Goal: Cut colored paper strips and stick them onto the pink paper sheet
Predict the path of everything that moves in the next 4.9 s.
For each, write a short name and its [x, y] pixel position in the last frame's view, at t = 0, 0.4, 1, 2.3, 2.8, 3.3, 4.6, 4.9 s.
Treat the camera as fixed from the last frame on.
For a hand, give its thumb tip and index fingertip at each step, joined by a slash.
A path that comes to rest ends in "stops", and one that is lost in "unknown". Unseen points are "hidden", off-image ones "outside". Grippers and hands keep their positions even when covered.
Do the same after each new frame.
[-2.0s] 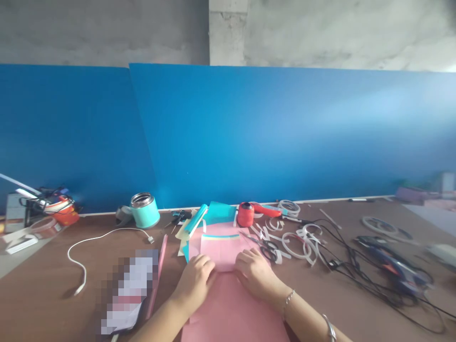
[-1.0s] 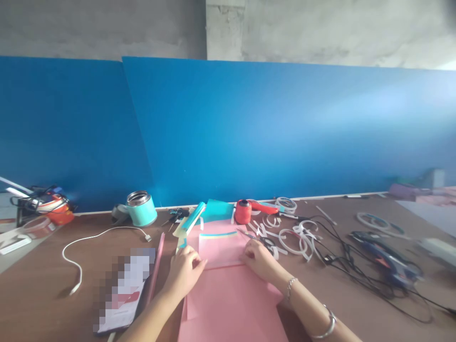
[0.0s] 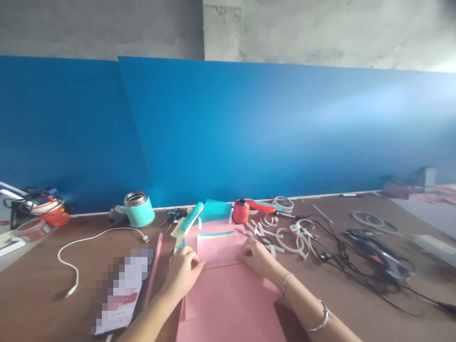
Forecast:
left hand: [202, 261]/[197, 269] [202, 261]/[197, 268] [204, 259]/[199, 269] [202, 263]/[197, 272] [199, 262]/[195, 271] [199, 262]/[196, 271] [212, 264]/[222, 255] [215, 268]/[218, 272]
right hand: [242, 256]/[248, 259] [242, 256]/[248, 260] [242, 255]/[249, 260] [245, 258]/[248, 264] [247, 257]/[249, 262] [246, 257]/[251, 262] [235, 268]/[234, 275] [235, 271]/[230, 273]

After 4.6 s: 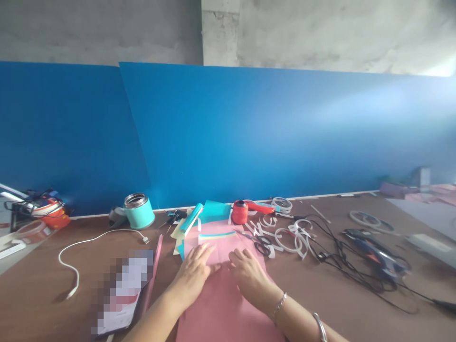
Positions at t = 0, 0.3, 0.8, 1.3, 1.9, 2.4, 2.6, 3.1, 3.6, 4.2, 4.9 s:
pleated pink paper with blue and yellow edge: [219, 250] [220, 249] [221, 249] [224, 244] [211, 242] [216, 253] stops
left hand: [212, 264]/[222, 256] [214, 268]/[218, 273] [191, 268]/[197, 284] [182, 259]/[191, 268] [201, 256]/[208, 249] [205, 267]/[206, 277] [202, 268]/[204, 279] [199, 264]/[196, 272] [197, 263]/[193, 271] [197, 263]/[192, 271] [197, 266]/[213, 267]
right hand: [235, 269]/[234, 275] [234, 271]/[229, 274] [252, 266]/[249, 269] [240, 260]/[241, 268] [228, 273]/[216, 269] [235, 263]/[238, 271] [235, 263]/[235, 272] [239, 256]/[241, 265] [238, 256]/[244, 260] [239, 257]/[243, 260] [234, 261]/[222, 259]

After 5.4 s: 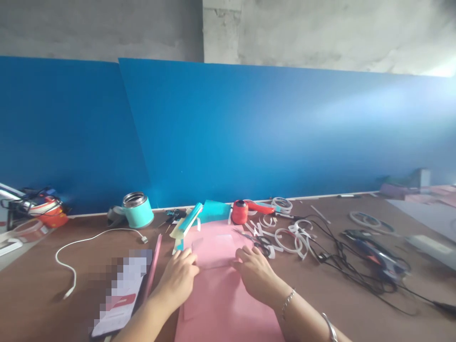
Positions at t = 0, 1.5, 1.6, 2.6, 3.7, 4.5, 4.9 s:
left hand: [188, 270]/[194, 283] [201, 268]/[214, 250] [201, 269]/[214, 252] [200, 262]/[195, 272] [195, 263]/[196, 266] [204, 267]/[206, 279] [202, 269]/[205, 282]
right hand: [244, 271]/[234, 270] [230, 270]/[215, 260] [231, 266]/[218, 261] [240, 258]/[242, 266] [240, 257]/[241, 261] [230, 267]/[223, 267] [235, 273]/[222, 266]

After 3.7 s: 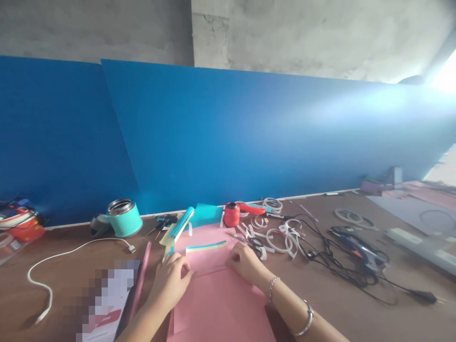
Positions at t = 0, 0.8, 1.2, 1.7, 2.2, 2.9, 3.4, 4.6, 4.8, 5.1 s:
pleated pink paper with blue and yellow edge: [209, 258] [208, 257] [208, 258] [208, 258] [208, 259] [206, 250] [197, 259] [209, 260] stops
left hand: [187, 269]/[188, 272] [196, 273]/[199, 286] [194, 275]/[198, 289] [182, 278]/[188, 292] [174, 278]/[182, 292] [185, 270]/[192, 276] [188, 271]/[197, 253] [193, 271]/[190, 280] [193, 270]/[188, 279] [191, 268]/[185, 280]
right hand: [233, 261]/[234, 264] [223, 271]/[215, 272] [228, 277]/[215, 271] [231, 279]/[216, 271] [235, 272]/[233, 277] [233, 263]/[231, 268] [218, 292]/[203, 287] [232, 261]/[235, 267] stops

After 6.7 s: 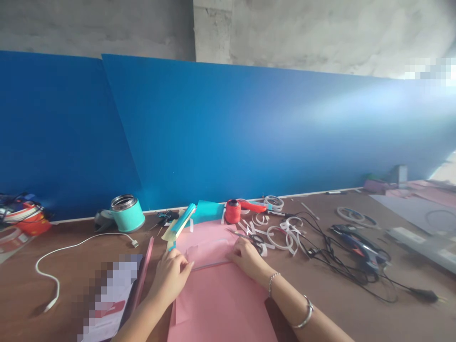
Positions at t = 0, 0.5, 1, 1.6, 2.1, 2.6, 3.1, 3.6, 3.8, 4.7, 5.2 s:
pleated pink paper with blue and yellow edge: [212, 254] [211, 255] [211, 256] [212, 253] [212, 255] [212, 245] [191, 243] [208, 259] stops
left hand: [191, 262]/[186, 271] [190, 263]/[187, 270] [189, 263]/[185, 271] [191, 266]/[210, 263] [193, 269]/[196, 283] [177, 265]/[186, 274] [196, 257]/[200, 263] [197, 270]/[200, 279] [194, 271]/[198, 282] [189, 265]/[185, 273] [187, 265]/[193, 261]
right hand: [229, 253]/[238, 261] [229, 256]/[237, 260] [230, 255]/[238, 259] [231, 255]/[235, 258] [231, 269]/[227, 274] [233, 258]/[234, 266] [219, 277]/[211, 278] [226, 263]/[227, 268] [229, 263]/[230, 268] [231, 259]/[238, 263] [232, 259]/[238, 262]

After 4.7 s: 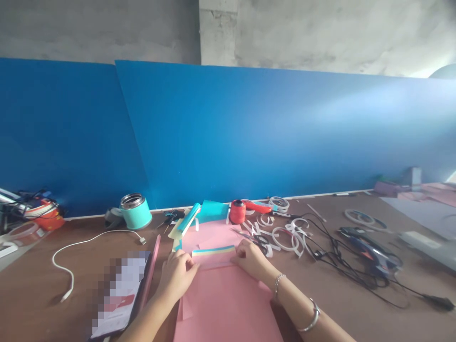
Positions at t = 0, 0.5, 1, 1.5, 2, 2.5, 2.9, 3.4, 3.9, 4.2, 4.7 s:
pleated pink paper with blue and yellow edge: [215, 256] [215, 257] [216, 257] [217, 256] [205, 247] [215, 257] stops
left hand: [194, 263]/[191, 270] [192, 263]/[199, 260] [201, 267]/[206, 278] [173, 266]/[181, 278] [215, 262]/[214, 271] [201, 262]/[215, 248] [202, 269]/[210, 274] [200, 264]/[199, 273] [196, 263]/[193, 272] [197, 263]/[193, 272] [199, 264]/[209, 259]
right hand: [236, 259]/[242, 262] [236, 258]/[242, 261] [229, 266]/[225, 272] [241, 267]/[241, 272] [225, 265]/[225, 272] [227, 262]/[221, 265] [233, 265]/[232, 271] [238, 259]/[242, 267] [237, 257]/[245, 261] [237, 257]/[245, 261] [235, 258]/[229, 257]

